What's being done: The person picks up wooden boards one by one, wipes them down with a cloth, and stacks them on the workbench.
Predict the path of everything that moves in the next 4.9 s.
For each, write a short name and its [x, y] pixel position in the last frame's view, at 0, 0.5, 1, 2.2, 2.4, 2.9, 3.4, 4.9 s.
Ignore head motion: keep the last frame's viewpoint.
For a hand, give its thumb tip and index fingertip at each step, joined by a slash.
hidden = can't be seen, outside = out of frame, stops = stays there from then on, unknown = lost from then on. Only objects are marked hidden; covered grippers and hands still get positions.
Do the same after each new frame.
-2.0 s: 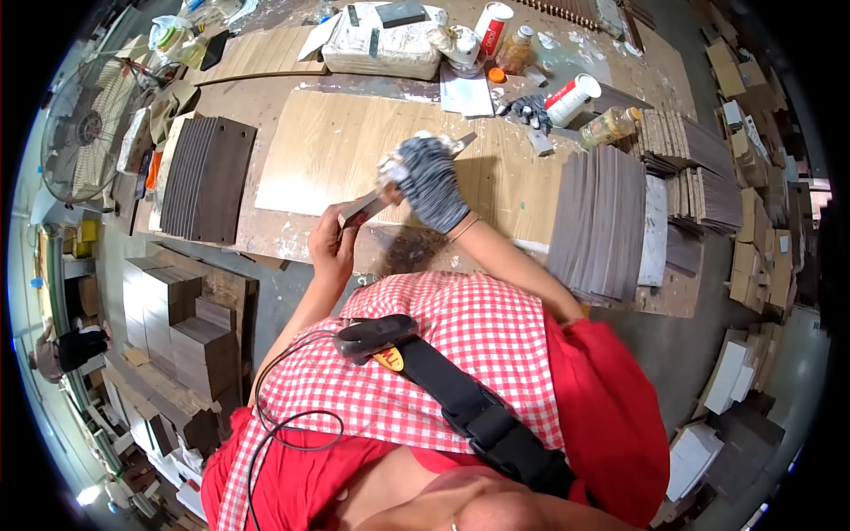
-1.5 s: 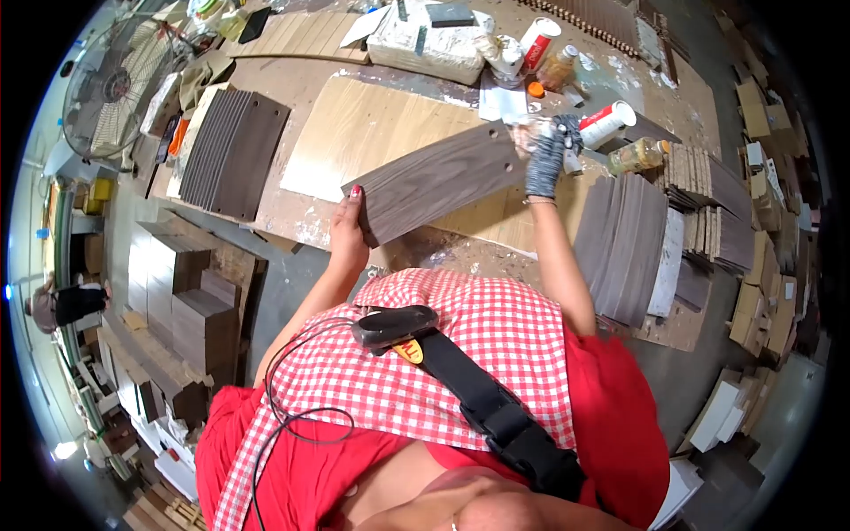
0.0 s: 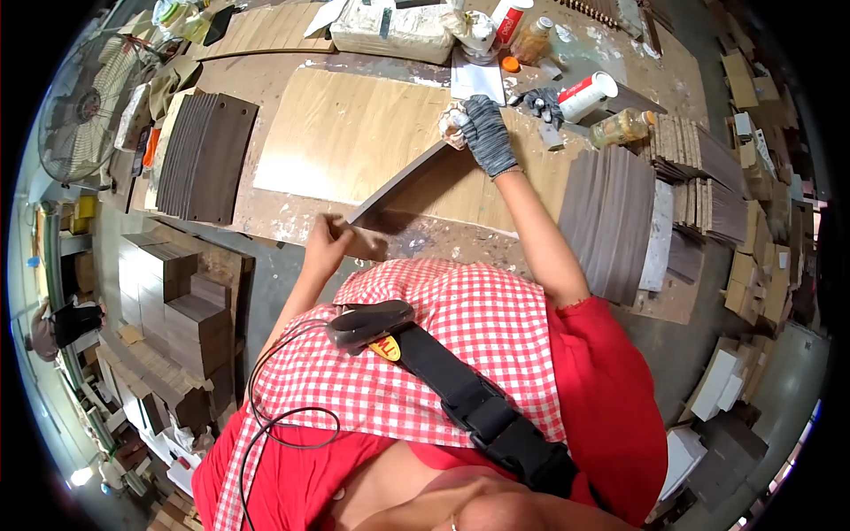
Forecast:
white wiping cloth: [454, 125] [488, 120] [553, 181] [684, 251] [700, 235] [658, 215] [647, 201] [456, 144]
dark wood-grain board: [401, 179] [414, 183] [433, 171] [641, 238] [667, 255] [640, 241] stops
dark wood-grain board: [224, 159] [224, 159] [224, 159] [224, 159] [224, 159] [224, 159] [234, 157] [399, 184]
left hand: [351, 229]/[347, 226] [333, 184]/[350, 181] [334, 178]/[356, 173] [296, 159]/[297, 145] [228, 184]/[194, 171] [223, 210]/[188, 194] [221, 213]/[218, 207] [328, 194]/[340, 188]
right hand: [461, 117]/[462, 105] [503, 114]/[490, 106] [555, 173]/[549, 167] [678, 248]/[680, 232] [695, 227]/[693, 212] [665, 213]/[667, 219] [655, 214]/[661, 205] [457, 148]/[449, 140]

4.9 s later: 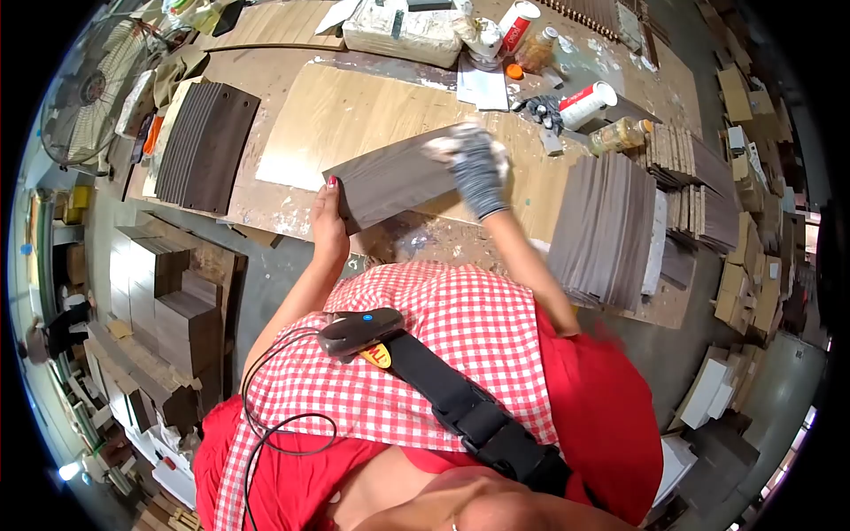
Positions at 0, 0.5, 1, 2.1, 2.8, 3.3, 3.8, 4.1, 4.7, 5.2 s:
white wiping cloth: [458, 143] [407, 146] [508, 135] [395, 231] [540, 148] [495, 195] [665, 240] [657, 233] [655, 246] [689, 210]
dark wood-grain board: [401, 179] [434, 157] [433, 168] [431, 190] [454, 193] [488, 167] [645, 243] [641, 240] stops
left hand: [330, 186]/[343, 181] [352, 188]/[358, 182] [361, 192]/[367, 175] [361, 211]/[358, 202] [379, 215]/[375, 204] [399, 205]/[394, 192] [218, 183]/[182, 169] [212, 195]/[185, 173] [212, 188]/[198, 174] [211, 191]/[211, 187]
right hand: [459, 147]/[451, 139] [388, 172]/[381, 152] [518, 141]/[516, 131] [414, 237]/[406, 221] [545, 158]/[541, 150] [503, 187]/[495, 181] [673, 247]/[668, 236] [655, 234]/[650, 230] [653, 240]/[662, 241] [680, 225]/[694, 221]

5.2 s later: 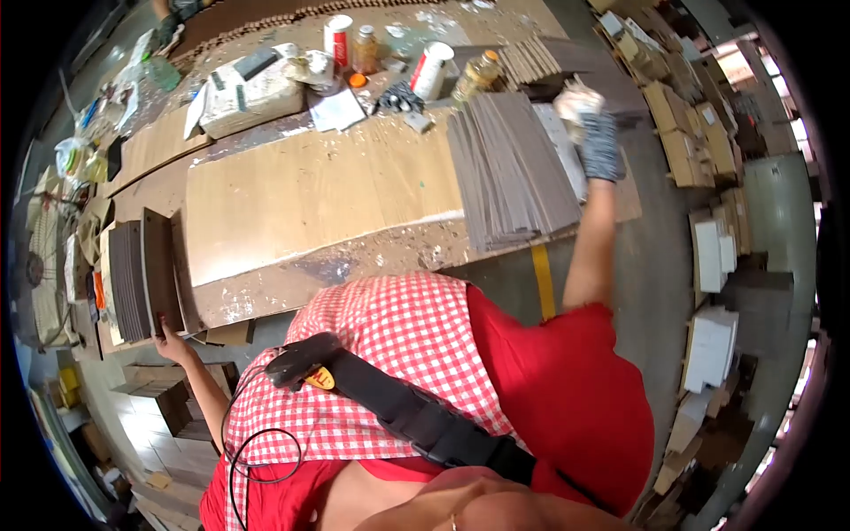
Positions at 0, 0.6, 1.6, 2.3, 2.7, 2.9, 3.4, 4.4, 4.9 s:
white wiping cloth: [578, 104] [531, 102] [297, 217] [274, 222] [330, 161] [304, 185] [367, 154] [320, 255] [287, 214]
dark wood-grain board: [159, 272] [148, 267] [312, 215] [317, 203] [311, 217] [318, 207] [324, 215] [310, 220] [325, 200]
left hand: [164, 317]/[163, 314] [153, 313]/[158, 309] [289, 250]/[286, 239] [299, 257]/[288, 243] [302, 246]/[291, 231] [300, 245]/[289, 229] [297, 260]/[294, 253] [287, 272]/[283, 251] [293, 262]/[291, 251]
right hand: [576, 123]/[589, 112] [545, 120]/[545, 105] [299, 236]/[291, 227] [275, 242]/[264, 237] [342, 163]/[339, 160] [297, 213]/[288, 207] [378, 165]/[373, 155] [335, 267]/[324, 263] [296, 240]/[282, 228]

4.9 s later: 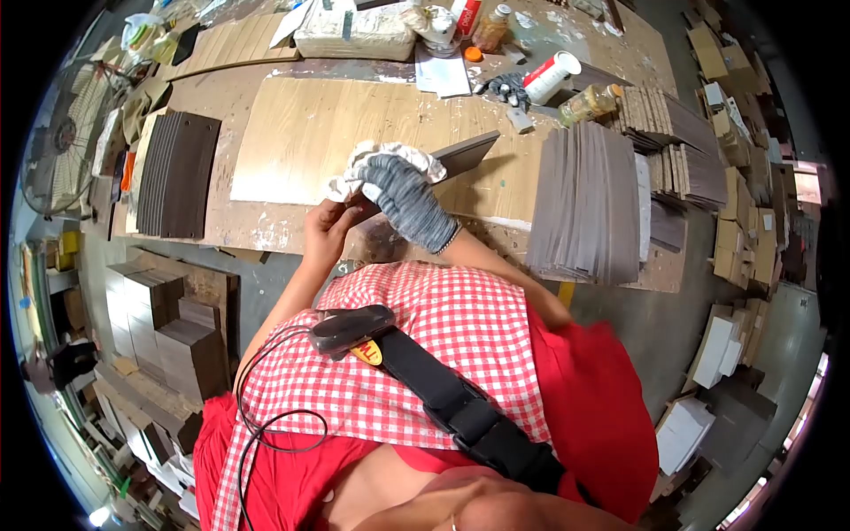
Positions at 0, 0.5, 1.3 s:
white wiping cloth: [372, 163] [510, 165] [617, 229]
dark wood-grain board: [425, 167] [404, 172] [623, 172]
left hand: [354, 212]/[357, 200] [340, 206]/[342, 193] [198, 172]/[194, 164]
right hand: [372, 193]/[361, 175] [521, 159]/[512, 154] [635, 198]/[630, 185]

